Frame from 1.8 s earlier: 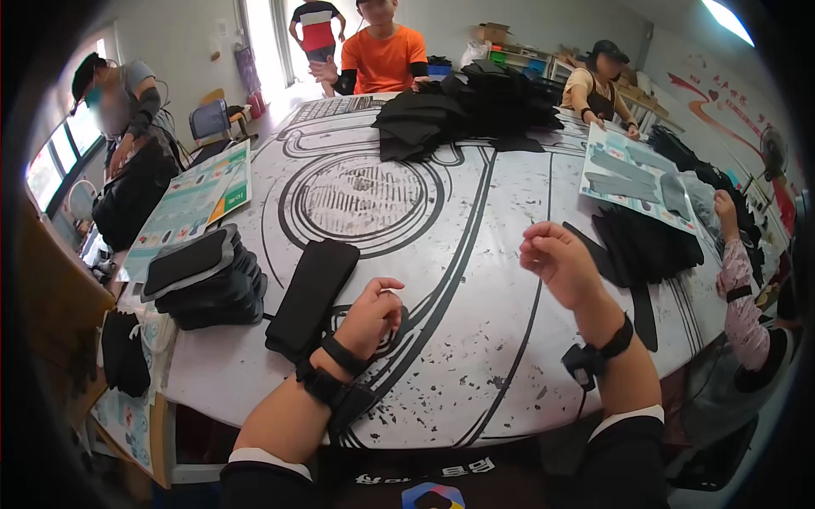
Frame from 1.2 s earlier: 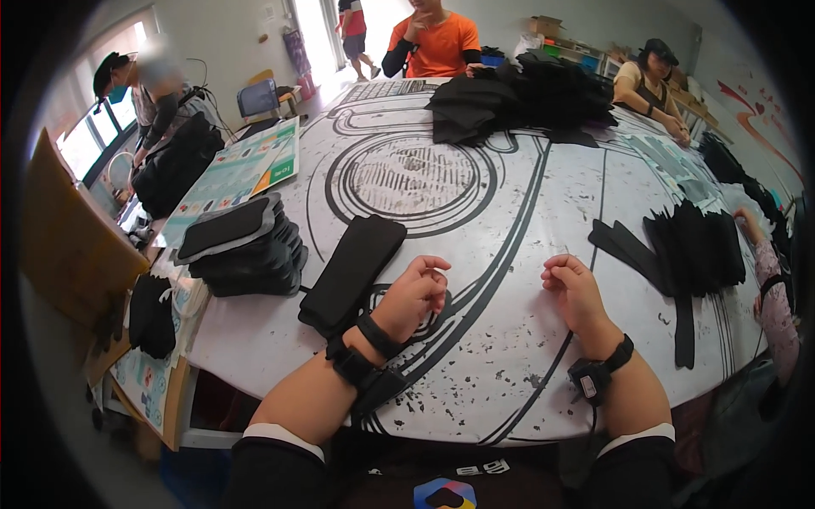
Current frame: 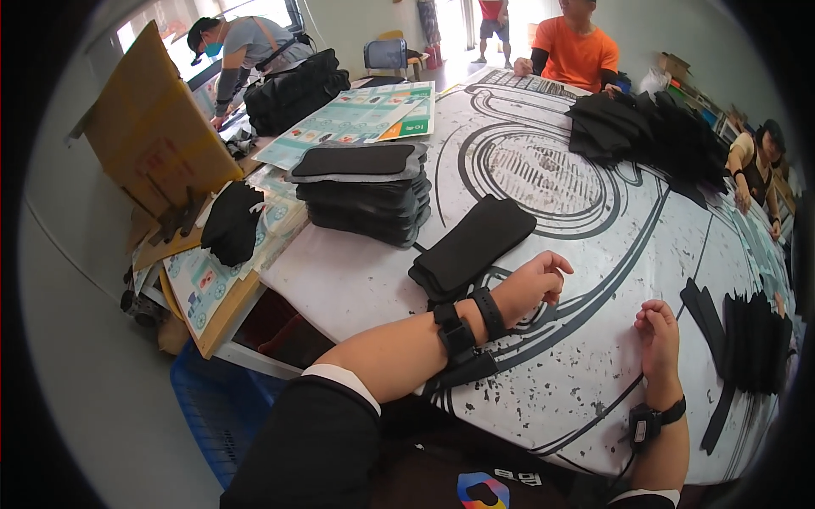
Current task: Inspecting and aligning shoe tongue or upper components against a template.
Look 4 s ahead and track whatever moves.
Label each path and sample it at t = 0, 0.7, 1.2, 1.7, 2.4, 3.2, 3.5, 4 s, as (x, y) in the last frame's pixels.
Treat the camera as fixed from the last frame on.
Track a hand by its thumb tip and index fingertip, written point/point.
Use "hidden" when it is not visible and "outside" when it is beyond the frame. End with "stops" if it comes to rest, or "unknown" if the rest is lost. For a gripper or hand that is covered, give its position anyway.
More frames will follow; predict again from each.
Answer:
left hand: (556, 287)/(569, 274) (556, 295)/(571, 274) (563, 290)/(568, 285) (563, 301)/(569, 293) (476, 326)/(563, 245) (544, 262)/(547, 253) (549, 252)/(562, 239) (515, 207)/(468, 174)

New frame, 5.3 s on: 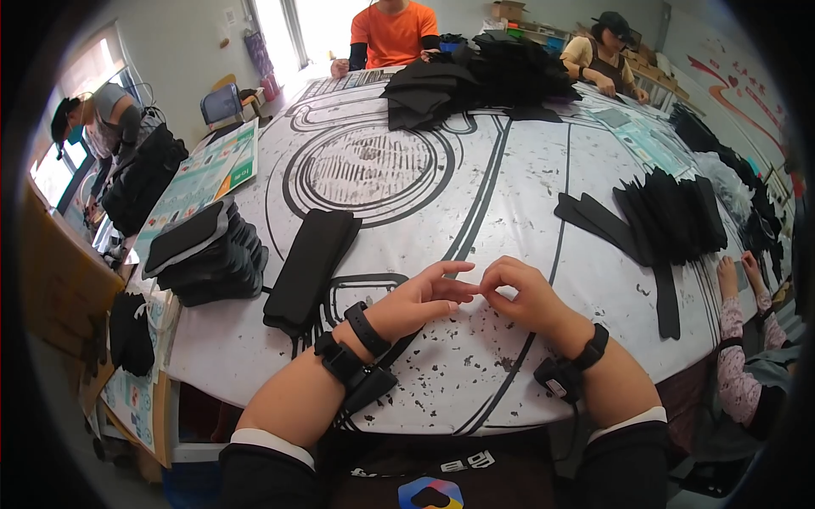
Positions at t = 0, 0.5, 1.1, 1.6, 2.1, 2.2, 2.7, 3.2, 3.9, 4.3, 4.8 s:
left hand: (457, 310)/(472, 268) (415, 265)/(405, 220) (422, 264)/(411, 227) (455, 299)/(446, 240) (455, 312)/(459, 250) (443, 312)/(450, 249) (446, 321)/(459, 257) (446, 319)/(459, 254) (442, 320)/(456, 253) (447, 325)/(460, 260) (458, 320)/(471, 260)
right hand: (491, 296)/(488, 291) (585, 223)/(645, 192) (522, 297)/(490, 290) (495, 290)/(494, 279) (494, 303)/(489, 297) (483, 301)/(478, 296) (486, 301)/(480, 292) (491, 296)/(488, 285) (485, 289)/(485, 281) (488, 301)/(483, 293) (495, 296)/(491, 287)

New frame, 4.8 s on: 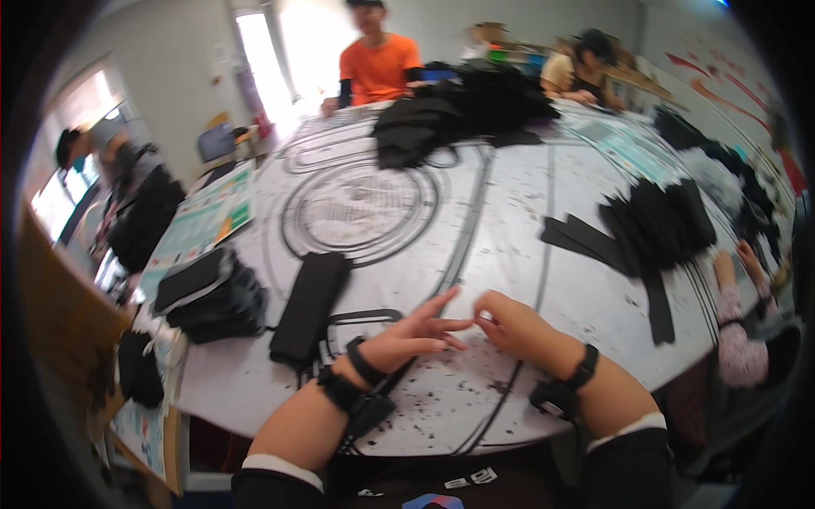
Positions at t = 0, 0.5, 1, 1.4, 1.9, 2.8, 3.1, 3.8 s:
left hand: (445, 350)/(456, 292) (452, 353)/(466, 296) (449, 348)/(464, 293) (448, 355)/(469, 300) (448, 351)/(467, 297) (448, 341)/(465, 295) (450, 343)/(467, 298) (450, 349)/(470, 311)
right hand: (482, 324)/(477, 316) (492, 330)/(485, 326) (492, 327)/(484, 325) (491, 332)/(487, 330) (495, 334)/(491, 332) (481, 328)/(476, 321) (482, 335)/(477, 325) (484, 330)/(482, 324)

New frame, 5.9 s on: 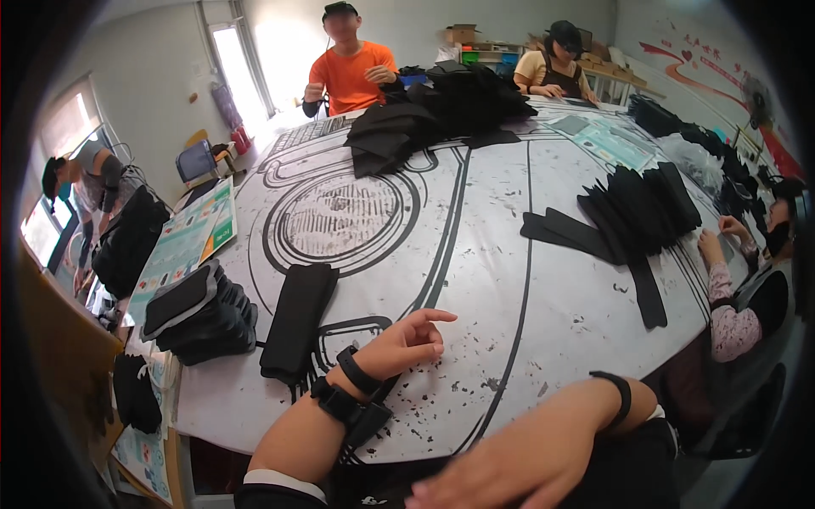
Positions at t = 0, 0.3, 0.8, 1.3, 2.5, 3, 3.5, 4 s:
left hand: (438, 354)/(448, 324) (444, 349)/(453, 321) (443, 346)/(450, 297) (451, 361)/(463, 307) (443, 354)/(444, 300) (453, 352)/(455, 297) (446, 350)/(449, 295) (448, 351)/(462, 319)
right hand: outside/(438, 494) (566, 218)/(561, 178) (467, 315)/(465, 309) (466, 315)/(467, 310) (725, 382)/(699, 436) outside (462, 476)/(395, 414) (470, 302)/(458, 285)

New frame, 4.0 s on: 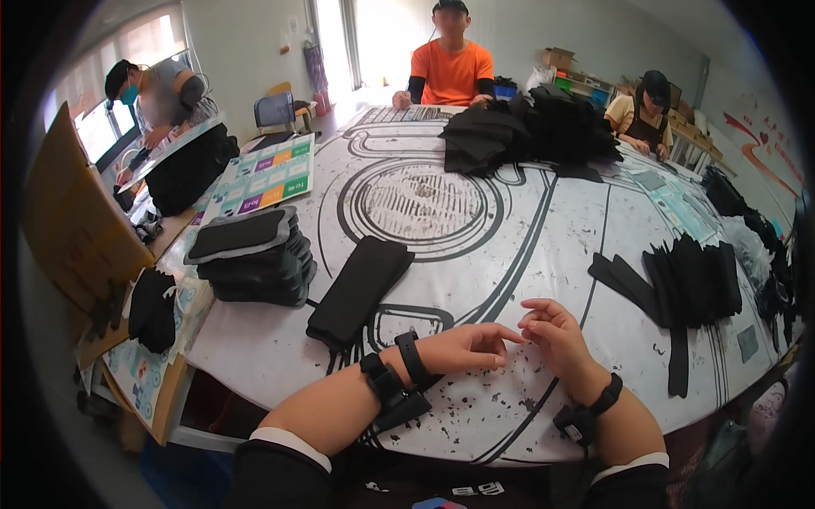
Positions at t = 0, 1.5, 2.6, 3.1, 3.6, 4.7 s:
left hand: (501, 363)/(522, 336) outside outside unknown
right hand: (533, 323)/(526, 302) (577, 470)/(563, 366) outside unknown

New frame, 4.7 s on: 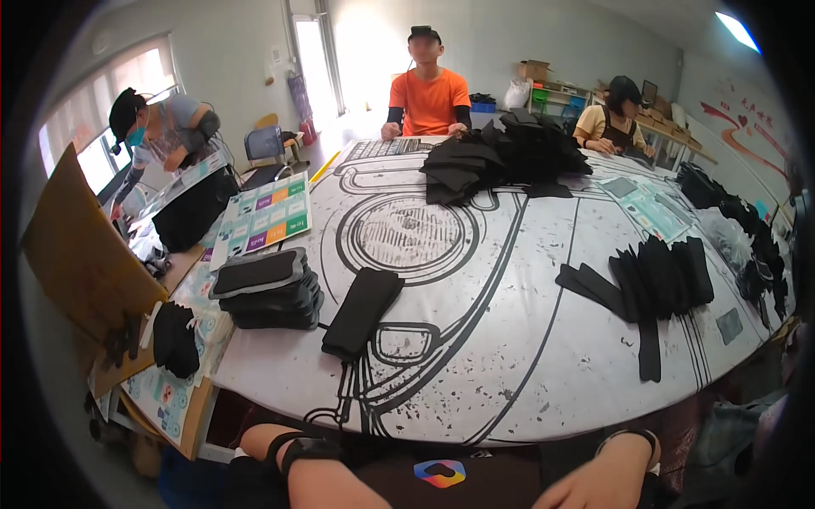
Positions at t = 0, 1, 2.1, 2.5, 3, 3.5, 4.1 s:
left hand: outside (432, 300)/(431, 286) (431, 317)/(440, 292) (439, 318)/(444, 295) (435, 323)/(447, 300) (446, 317)/(443, 307) (457, 316)/(445, 312)
right hand: outside (549, 270)/(551, 252) (505, 320)/(498, 320) (505, 321)/(498, 317) (520, 304)/(513, 286) (509, 318)/(498, 318) (509, 321)/(497, 322)

